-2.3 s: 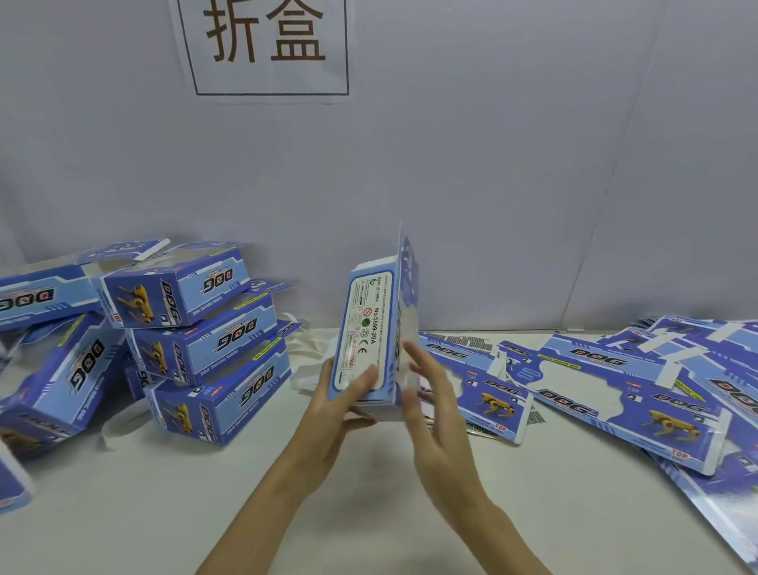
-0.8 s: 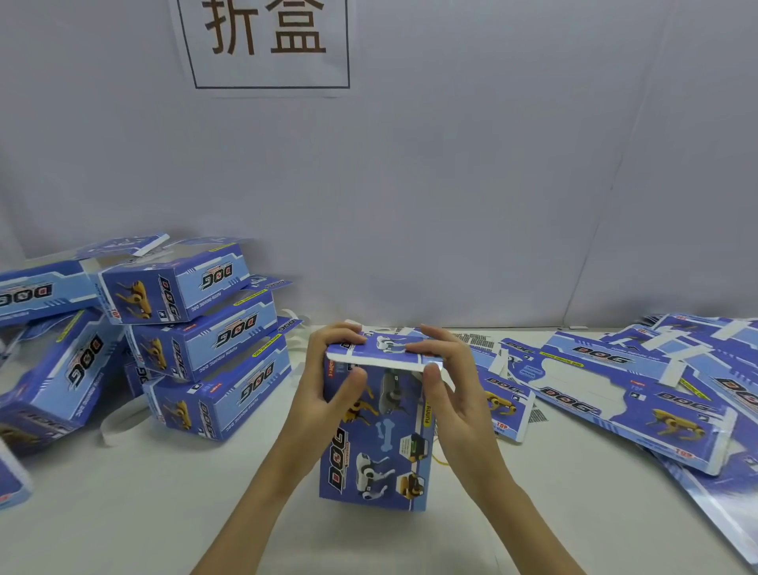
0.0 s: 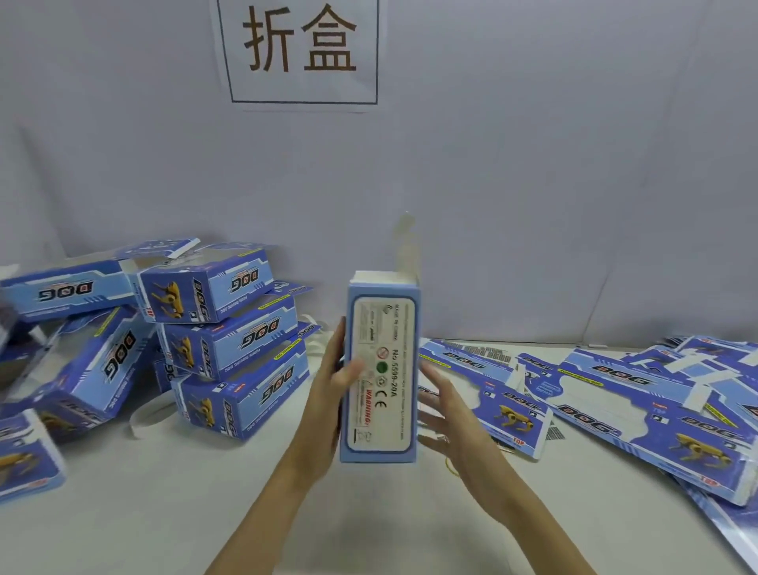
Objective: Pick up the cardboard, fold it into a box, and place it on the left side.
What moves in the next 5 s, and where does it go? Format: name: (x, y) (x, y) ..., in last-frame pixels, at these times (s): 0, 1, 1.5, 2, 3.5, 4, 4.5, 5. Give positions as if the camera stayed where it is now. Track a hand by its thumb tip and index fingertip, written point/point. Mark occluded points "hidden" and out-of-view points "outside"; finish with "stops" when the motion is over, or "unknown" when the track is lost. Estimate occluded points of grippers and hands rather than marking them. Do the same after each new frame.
blue DOG toy carton: (381, 368) (43, 272) (43, 272) (43, 272) hidden hidden hidden hidden
blue DOG toy carton: (483, 394) (483, 394) (440, 392) (374, 417) (427, 391) (410, 398) (390, 406) (405, 410)
left hand: (371, 364)/(369, 326) (316, 371)/(343, 389) (354, 385)/(367, 398) (346, 387)/(347, 375) (413, 376)/(414, 360) unknown
right hand: (437, 376)/(419, 355) (386, 377)/(378, 359) (417, 403)/(442, 405) (410, 391)/(411, 374) (427, 369)/(430, 352) unknown

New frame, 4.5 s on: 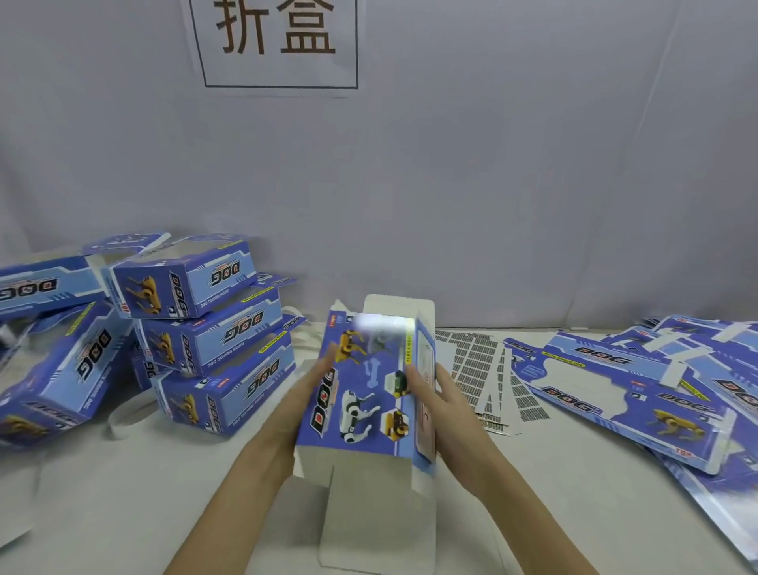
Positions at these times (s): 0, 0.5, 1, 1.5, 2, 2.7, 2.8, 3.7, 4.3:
blue DOG toy carton: (372, 391) (388, 396) (392, 423) (417, 399) (403, 379) (382, 363) (380, 368) (358, 378) (347, 381)
left hand: (348, 359)/(367, 355) (367, 344)/(349, 330) (388, 383)/(392, 362) (373, 376)/(381, 349) (384, 379)/(374, 335) (362, 367)/(346, 331) (319, 339)/(341, 326) (308, 343)/(309, 345) (302, 353)/(310, 354)
right hand: (405, 370)/(405, 359) (403, 375)/(405, 343) (425, 365)/(426, 358) (466, 353)/(452, 367) (462, 342)/(449, 336) (411, 375)/(406, 347) (407, 377)/(403, 345) (398, 402)/(394, 341) (403, 396)/(388, 350)

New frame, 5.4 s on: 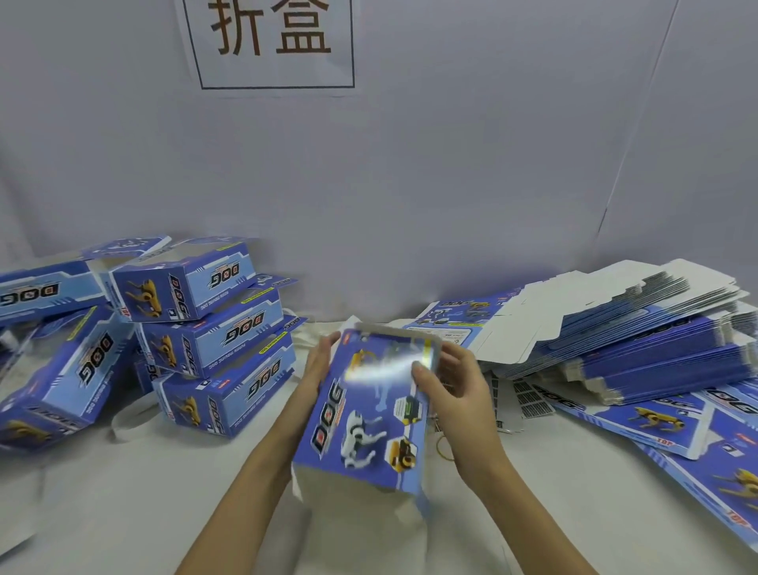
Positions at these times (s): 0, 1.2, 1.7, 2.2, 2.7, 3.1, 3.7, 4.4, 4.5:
blue DOG toy carton: (370, 409) (356, 342) (378, 347) (377, 345) (383, 348) (379, 346) (386, 339) (376, 336) (376, 335)
left hand: (325, 343)/(346, 347) (345, 352)/(343, 350) (364, 363)/(357, 354) (360, 361)/(345, 354) (370, 364)/(354, 358) (368, 353)/(350, 353) (428, 390)/(382, 323) (389, 361)/(359, 319) (394, 363)/(361, 318)
right hand: (414, 364)/(431, 344) (442, 346)/(427, 362) (455, 343)/(466, 312) (451, 357)/(463, 322) (471, 341)/(470, 317) (454, 348)/(467, 312) (436, 350)/(459, 331) (424, 352)/(454, 322) (427, 355)/(456, 320)

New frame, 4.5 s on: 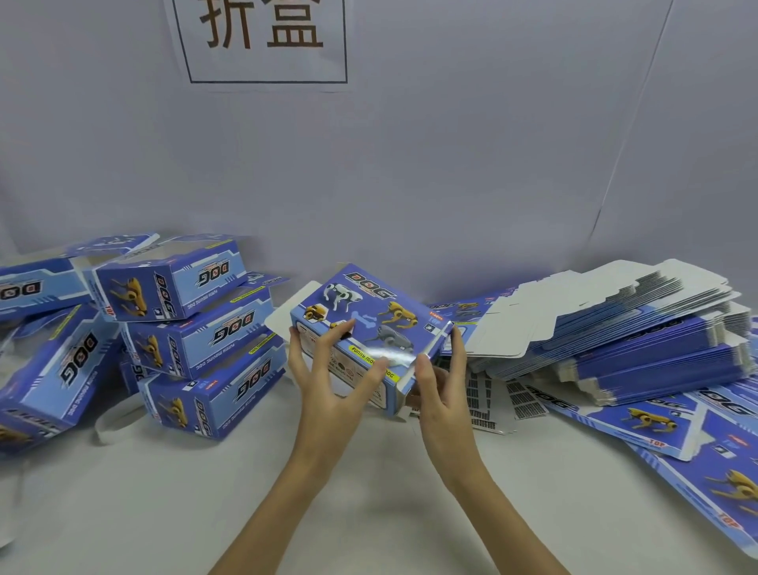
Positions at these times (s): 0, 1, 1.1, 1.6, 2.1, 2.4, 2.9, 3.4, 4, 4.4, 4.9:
blue DOG toy carton: (367, 336) (377, 348) (376, 350) (363, 357) (395, 420) (396, 439) (359, 364) (341, 357) (177, 165) outside outside
blue DOG toy carton: (488, 325) (488, 325) (488, 325) (488, 325) (488, 325) (488, 325) (488, 325) (488, 325) (488, 325) (451, 329) (432, 336)
left hand: (385, 364)/(352, 318) (373, 367)/(363, 333) (365, 363)/(360, 339) (324, 327)/(329, 312) (352, 350)/(349, 327) (355, 377)/(345, 350) (297, 326)/(305, 305) (351, 352)/(304, 319) (283, 353)/(324, 376) (300, 360)/(329, 382) (308, 365)/(335, 386)
right hand: (419, 355)/(449, 320) (434, 354)/(427, 330) (431, 354)/(423, 334) (412, 360)/(405, 345) (414, 367)/(423, 323) (401, 379)/(425, 346) (378, 379)/(408, 330) (388, 378)/(400, 336) (238, 218)/(236, 210) (422, 367)/(412, 315) (431, 367)/(414, 349)

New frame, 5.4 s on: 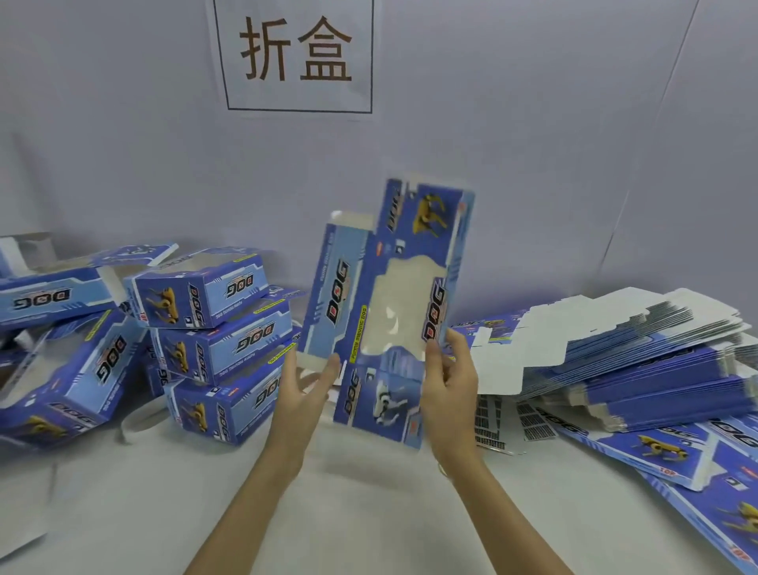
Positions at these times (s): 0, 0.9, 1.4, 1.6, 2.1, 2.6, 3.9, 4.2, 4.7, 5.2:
blue DOG toy carton: (391, 311) (408, 403) (401, 407) (400, 410) (400, 412) (381, 348) (393, 362) (393, 367) (382, 374) (380, 341)
left hand: (337, 353)/(307, 337) (383, 406)/(348, 388) (391, 403)/(339, 367) (379, 397)/(341, 362) (386, 403)/(347, 366) (412, 421)/(379, 339) (379, 385)/(364, 322) (382, 389)/(360, 322) (409, 409)/(355, 319) (375, 364)/(313, 309)
right hand: (435, 342)/(426, 335) (428, 382)/(405, 386) (414, 396)/(408, 390) (422, 396)/(414, 392) (421, 393)/(415, 387) (377, 407)/(385, 347) (427, 368)/(463, 331) (430, 370)/(457, 344) (402, 402)/(415, 355) (401, 382)/(454, 314)

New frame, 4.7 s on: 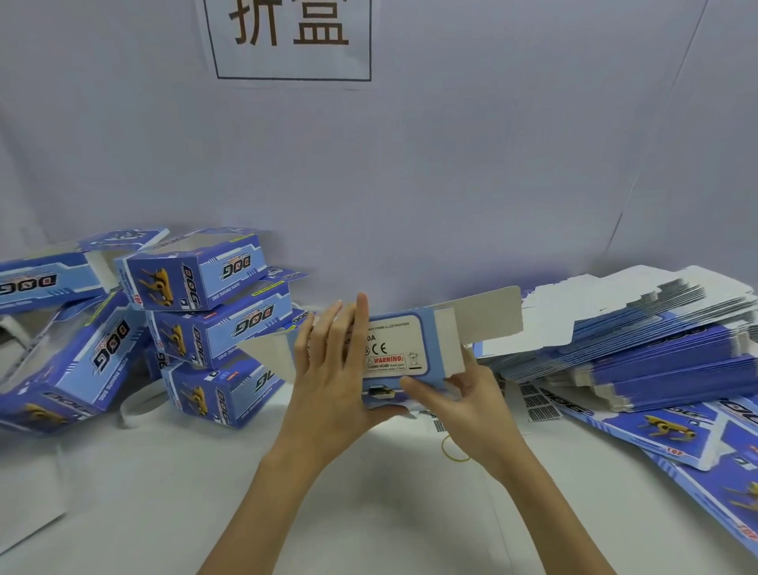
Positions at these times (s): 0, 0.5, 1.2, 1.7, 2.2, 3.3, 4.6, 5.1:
blue DOG toy carton: (385, 356) (382, 323) (380, 343) (412, 330) (393, 338) (383, 371) (392, 415) (386, 415)
left hand: (412, 392)/(356, 299) (378, 346)/(311, 290) (356, 337)/(351, 343) (377, 334)/(330, 287) (412, 375)/(386, 308) (373, 347)/(374, 340) (374, 350)/(361, 314) (373, 355)/(357, 313)
right hand: (406, 384)/(418, 337) (404, 364)/(459, 293) (384, 372)/(422, 335) (394, 356)/(431, 334) (411, 353)/(404, 322) (421, 353)/(445, 302) (419, 373)/(432, 320) (422, 355)/(425, 330)

